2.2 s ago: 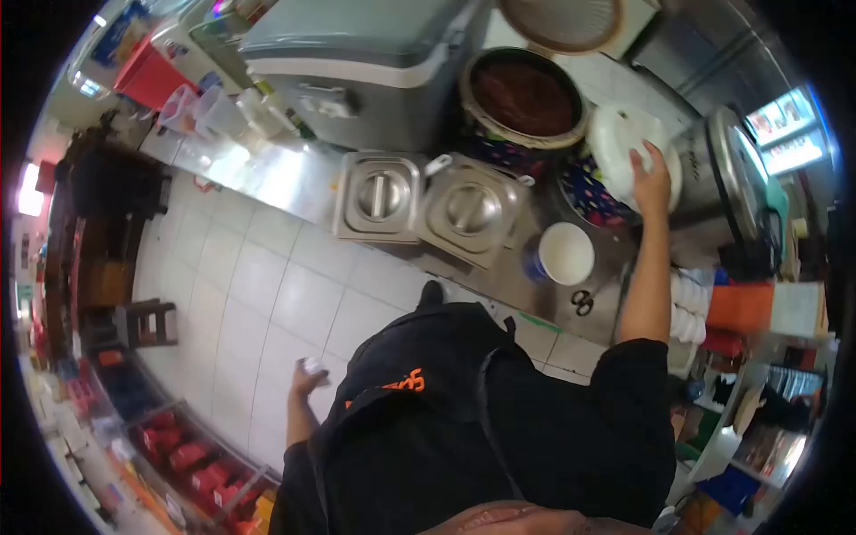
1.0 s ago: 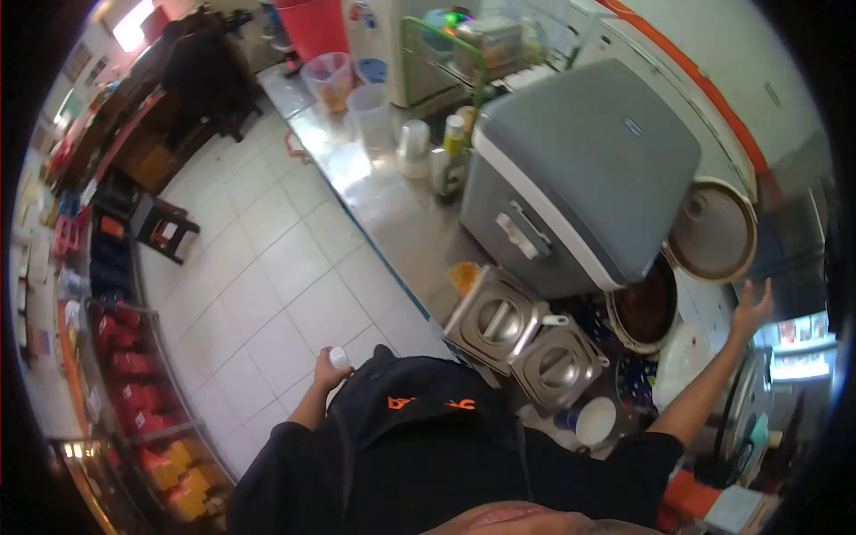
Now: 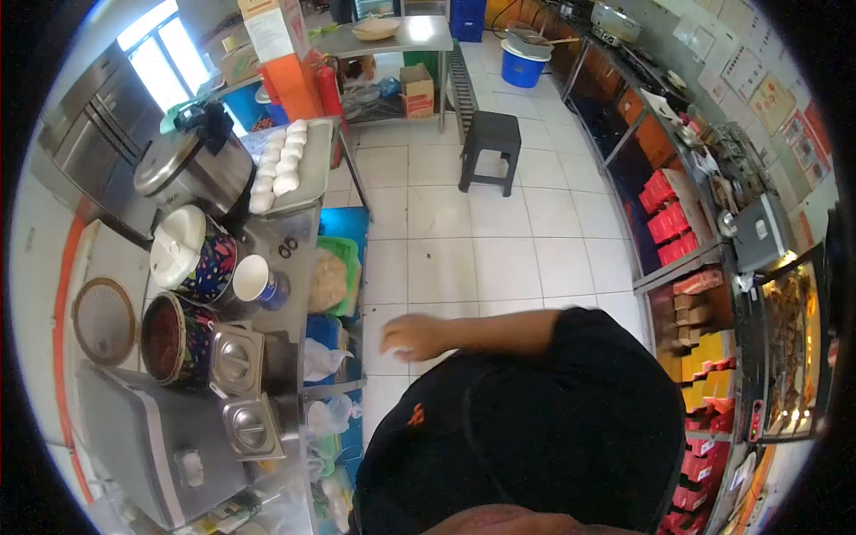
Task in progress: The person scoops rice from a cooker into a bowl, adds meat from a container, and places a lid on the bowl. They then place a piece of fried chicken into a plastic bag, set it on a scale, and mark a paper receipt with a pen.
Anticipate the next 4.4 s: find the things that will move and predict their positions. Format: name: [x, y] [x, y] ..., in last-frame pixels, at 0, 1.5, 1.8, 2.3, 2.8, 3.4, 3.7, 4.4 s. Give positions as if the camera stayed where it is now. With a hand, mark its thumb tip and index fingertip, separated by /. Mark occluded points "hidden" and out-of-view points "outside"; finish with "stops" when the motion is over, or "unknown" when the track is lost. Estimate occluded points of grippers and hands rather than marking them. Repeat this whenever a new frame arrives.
small white plastic-lined cup: hidden [516, 122] [530, 99] [545, 72] [581, 70] [573, 87] [572, 110] [567, 155]
left hand: [357, 436]/[346, 431] [525, 128]/[513, 121] [527, 122]/[518, 116] [548, 75]/[543, 73] [583, 73]/[578, 68] [582, 90]/[567, 86] [580, 111]/[567, 111] [570, 149]/[564, 160]
right hand: [398, 357]/[385, 352] [625, 109]/[625, 109] [638, 41]/[638, 38] [639, 27]/[639, 26] [662, 56]/[662, 56] [640, 76]/[640, 75] [598, 57]/[596, 55] [534, 88]/[533, 87]

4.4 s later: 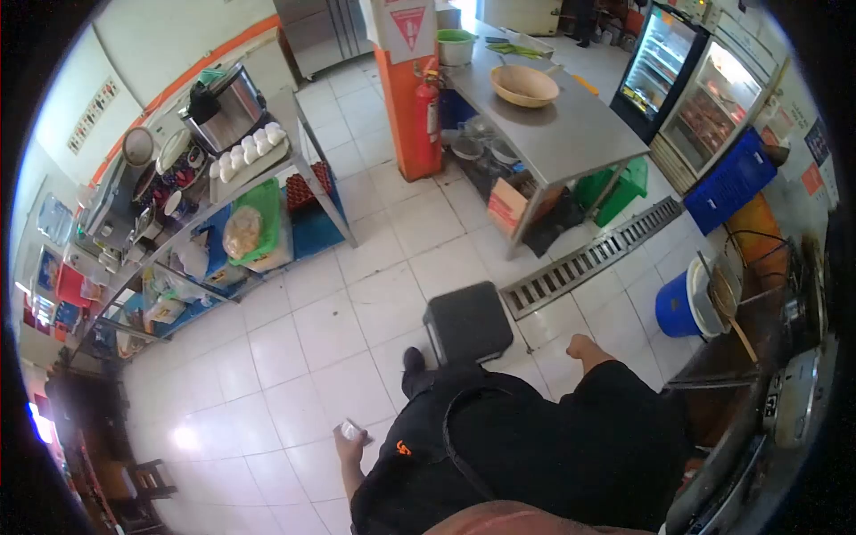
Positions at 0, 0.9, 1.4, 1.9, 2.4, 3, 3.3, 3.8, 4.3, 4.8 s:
small white plastic-lined cup: [352, 431] [270, 202] [321, 95] [302, 78] [294, 68] [316, 41] [329, 22] [318, 43] [328, 40] [361, 30]
left hand: [363, 434]/[342, 426] [272, 202]/[271, 199] [324, 95]/[320, 95] [305, 77]/[297, 81] [297, 64]/[291, 71] [316, 40]/[315, 41] [329, 22]/[329, 22] [323, 45]/[322, 46] [332, 40]/[330, 41] [360, 25]/[367, 32]
right hand: [566, 350]/[574, 347] [415, 227]/[418, 224] [448, 179]/[452, 181] [321, 74]/[320, 74] [354, 17]/[356, 17] outside outside outside outside outside

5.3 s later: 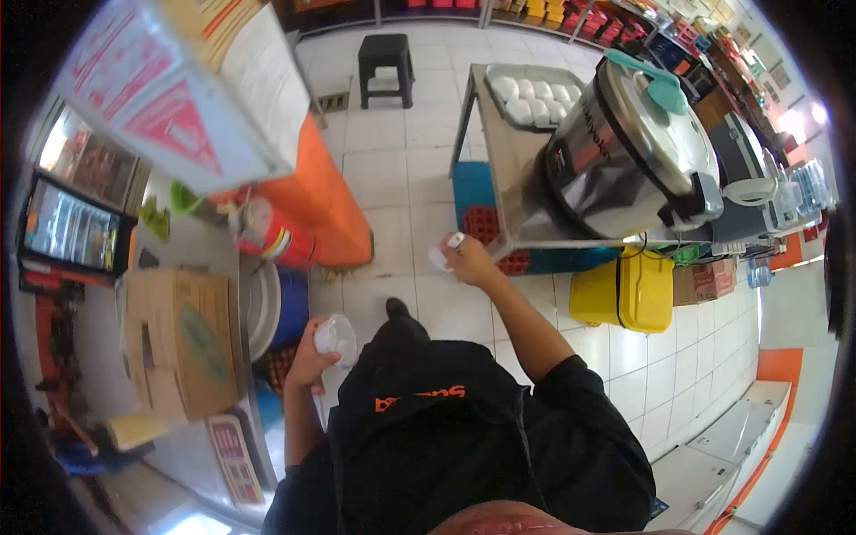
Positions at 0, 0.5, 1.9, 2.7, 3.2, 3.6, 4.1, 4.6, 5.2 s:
small white plastic-lined cup: [334, 340] [411, 47] [550, 18] [722, 134] [722, 139] [722, 138] [726, 143] [723, 156] [729, 146]
white rice paddle: [445, 251] [488, 120] [594, 54] [714, 151] [709, 156] [709, 159] [723, 157] [723, 145] [722, 154]
left hand: [340, 358]/[329, 321] [417, 44]/[410, 40] [547, 18]/[553, 16] [717, 128]/[724, 136] [719, 129]/[722, 139] [719, 130]/[723, 139] [727, 138]/[730, 152] [729, 158]/[726, 163] [732, 141]/[733, 156]
right hand: [444, 252]/[444, 254] [503, 126]/[507, 122] [581, 49]/[584, 51] [715, 150]/[714, 157] [709, 153]/[706, 158] [710, 156]/[708, 161] [723, 153]/[720, 158] [714, 135]/[717, 140] [723, 151]/[714, 153]

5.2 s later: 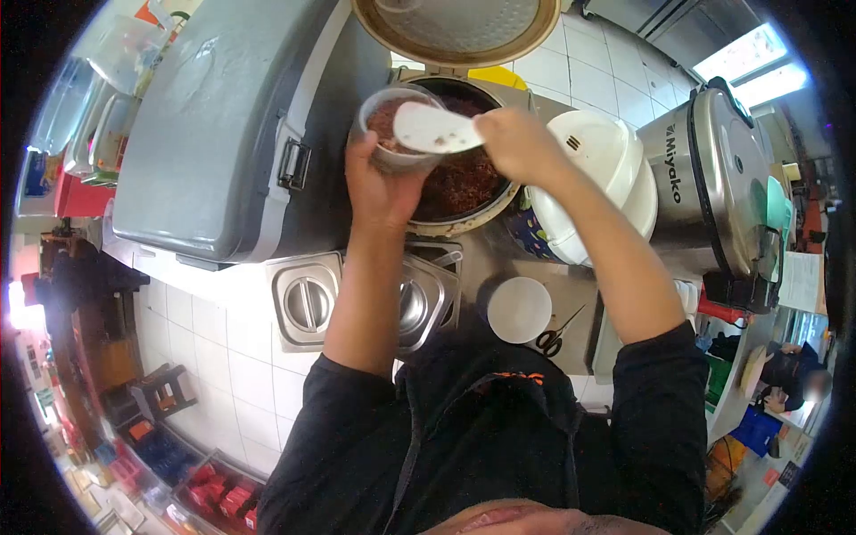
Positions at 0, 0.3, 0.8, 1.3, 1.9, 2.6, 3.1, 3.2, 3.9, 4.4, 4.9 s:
small white plastic-lined cup: [401, 128] [376, 131] [360, 178] [372, 162] [393, 136] [411, 311] [516, 328] [536, 326] [463, 378] [448, 384] [499, 381]
white rice paddle: [439, 130] [433, 125] [431, 195] [460, 129] [501, 144] [581, 291] [603, 348] [611, 349] [537, 329] [556, 283] hidden
cream rice cooker lid with metal inner plate: [455, 21] [455, 21] [455, 21] [455, 21] [455, 21] [446, 76] [451, 190] stops
left hand: [368, 133]/[403, 99] [348, 136]/[376, 100] [380, 194]/[313, 183] [359, 165]/[337, 143] [345, 138]/[384, 113] [349, 317]/[410, 273] [532, 342]/[513, 304] [542, 337]/[538, 306] [445, 400]/[446, 366] [417, 405]/[433, 368] [449, 399]/[498, 350]
right hand: [481, 119]/[488, 141] [473, 111]/[484, 127] [462, 193]/[471, 190] [490, 134]/[492, 128] [549, 194]/[535, 165] [539, 76]/[568, 43] [601, 372]/[606, 359] [610, 376]/[613, 363] [566, 338]/[564, 334] [586, 309]/[582, 292] [563, 353]/[556, 317]

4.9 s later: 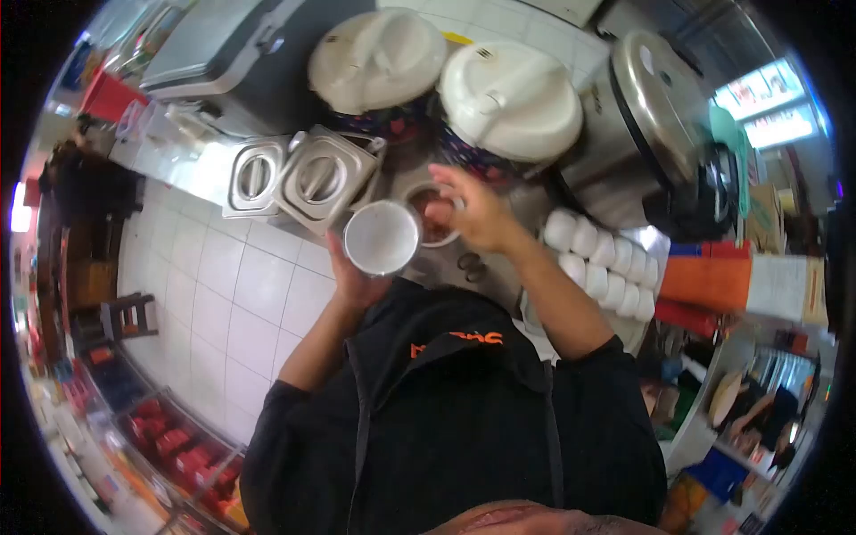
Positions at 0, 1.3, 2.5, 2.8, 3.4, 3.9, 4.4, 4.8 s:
blue and white paper bowl: [432, 214] [250, 374] [204, 523] [211, 533] stops
left hand: [323, 233]/[387, 210] outside/[180, 529] outside outside unknown
right hand: [438, 198]/[439, 169] [247, 393]/[241, 388] [198, 523]/[196, 518] [197, 532]/[195, 529] unknown

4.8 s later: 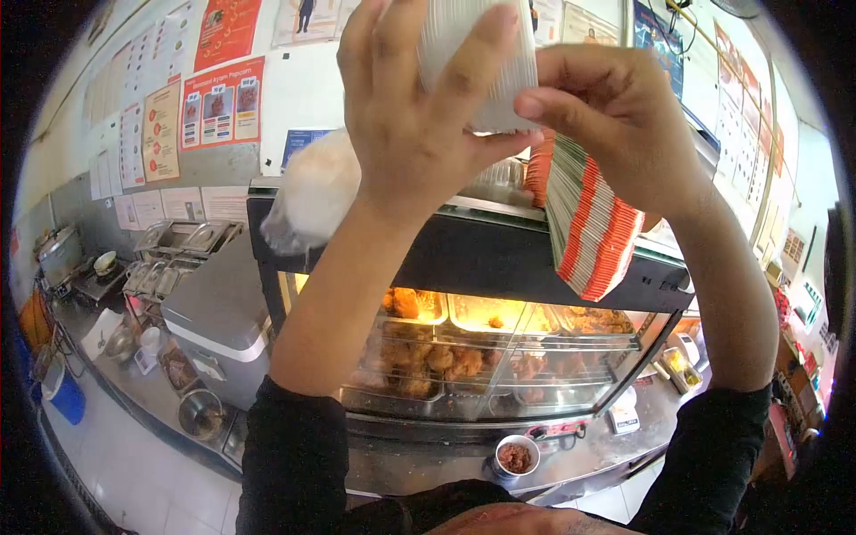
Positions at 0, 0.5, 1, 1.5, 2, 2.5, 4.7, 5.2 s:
clear printed plastic sleeve of trays: [318, 190] [268, 213] [344, 181] [418, 97] [381, 125] [460, 119] hidden hidden
stack of white plastic divider trays: [479, 64] [506, 84] [508, 184] [707, 323] [695, 364] [769, 177] hidden hidden
left hand: [522, 102]/[495, 11] [415, 176]/[339, 107] [372, 217]/[285, 200] [368, 66]/outside [420, 94]/[421, 53] [714, 157]/[783, 139] unknown
right hand: [521, 109]/[512, 98] [546, 70]/[552, 69] [547, 239]/[555, 219] [732, 392]/[736, 371] [724, 407]/[723, 392] [772, 250]/[775, 228] unknown

